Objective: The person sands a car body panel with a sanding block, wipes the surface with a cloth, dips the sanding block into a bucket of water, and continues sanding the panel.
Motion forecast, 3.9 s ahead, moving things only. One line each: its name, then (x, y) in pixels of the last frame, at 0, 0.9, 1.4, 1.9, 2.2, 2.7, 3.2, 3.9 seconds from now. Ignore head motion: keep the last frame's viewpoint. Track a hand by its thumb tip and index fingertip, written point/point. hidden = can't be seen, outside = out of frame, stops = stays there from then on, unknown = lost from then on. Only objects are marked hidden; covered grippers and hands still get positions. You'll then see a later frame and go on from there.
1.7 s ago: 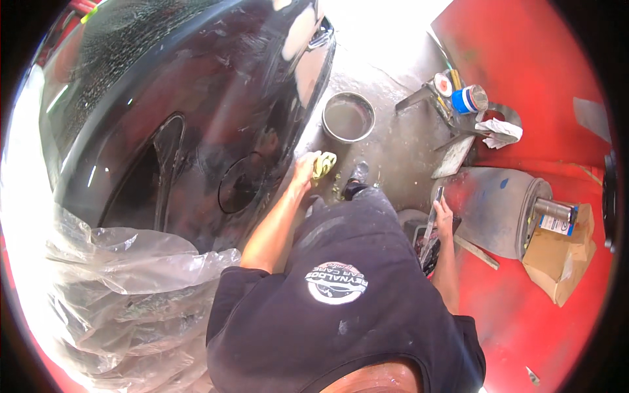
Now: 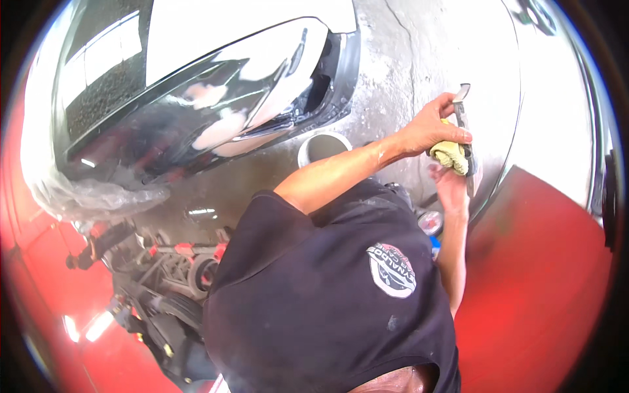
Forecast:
sanding block: (465, 140) (337, 103) (378, 228) (460, 148) (473, 120) (483, 71) (458, 34) (452, 27)
yellow-green cloth: (450, 152) (407, 79) (230, 75) (231, 89) (230, 89) (220, 100) (210, 102) (215, 108)
left hand: (469, 142)/(466, 106) (373, 83)/(311, 118) (370, 250)/(368, 237) (467, 178)/(455, 166) (484, 145)/(470, 135) (491, 90)/(479, 82) (463, 53)/(452, 42) (459, 47)/(447, 38)
right hand: (460, 163)/(448, 147) (418, 67)/(391, 74) (261, 65)/(239, 84) (256, 85)/(234, 100) (257, 81)/(239, 103) (245, 89)/(222, 112) (234, 97)/(209, 120) (237, 103)/(209, 127)

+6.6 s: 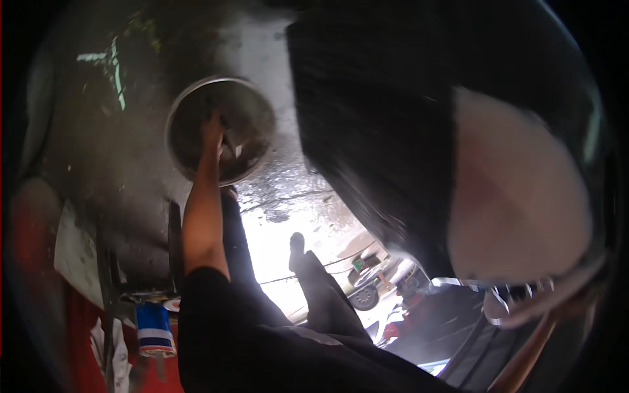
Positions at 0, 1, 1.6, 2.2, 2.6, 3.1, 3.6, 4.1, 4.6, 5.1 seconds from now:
sanding block: (225, 136) (461, 169) (439, 225) (445, 228) (436, 248) (457, 204) (457, 223) (452, 156) (462, 211) (447, 143)
left hand: (218, 108)/(220, 108) (500, 172)/(471, 120) (463, 209)/(456, 175) (464, 228)/(447, 186) (461, 240)/(448, 206) (489, 207)/(479, 159) (491, 210)/(470, 162) (485, 155)/(478, 109) (493, 190)/(473, 135) (487, 146)/(460, 83)

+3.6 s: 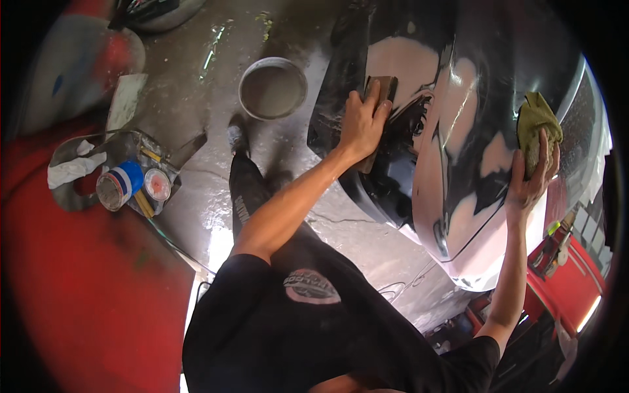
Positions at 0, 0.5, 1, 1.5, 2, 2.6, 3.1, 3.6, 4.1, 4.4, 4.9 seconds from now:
sanding block: (374, 122) (361, 72) (378, 116) (363, 72) (374, 94) (360, 69) (368, 99) (367, 95) (359, 66) (358, 63) (366, 89)
left hand: (386, 95)/(372, 76) (374, 66)/(373, 53) (386, 86)/(374, 66) (379, 67)/(368, 49) (388, 84)/(375, 63) (375, 65)/(365, 48) (377, 83)/(364, 65) (376, 73)/(365, 56) (372, 56)/(357, 41) (373, 58)/(360, 43) (376, 79)/(364, 58)

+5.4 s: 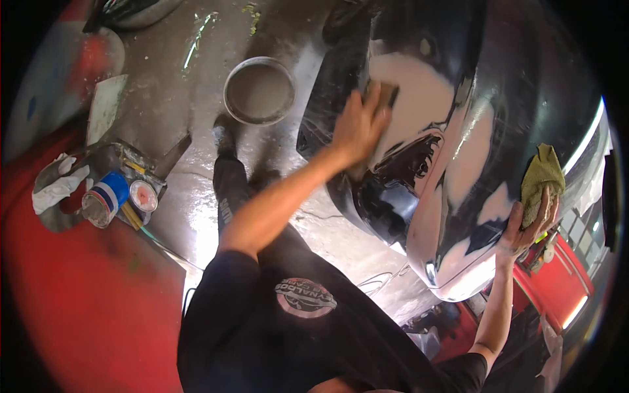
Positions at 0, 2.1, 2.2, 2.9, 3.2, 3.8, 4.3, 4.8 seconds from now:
sanding block: (372, 128) (383, 112) (379, 99) (380, 105) (378, 106) (362, 61) (381, 115) (375, 79)
yellow-green cloth: (543, 182) (542, 181) (540, 179) (540, 177) (540, 177) (538, 167) (540, 178) (540, 175)
left hand: (382, 101)/(372, 71) (397, 90)/(387, 61) (389, 74)/(380, 49) (394, 75)/(378, 53) (395, 85)/(380, 60) (380, 49)/(365, 34) (390, 82)/(377, 57) (390, 61)/(375, 42)

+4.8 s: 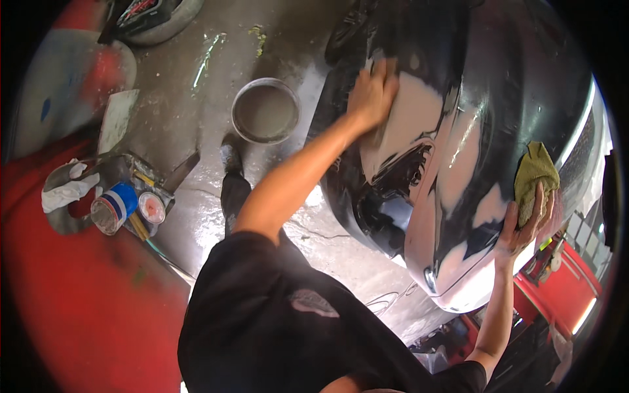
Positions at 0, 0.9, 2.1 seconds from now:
sanding block: (379, 100) (370, 100) (372, 158)
left hand: (393, 82)/(380, 65) (376, 95)/(372, 82) (383, 133)/(372, 110)

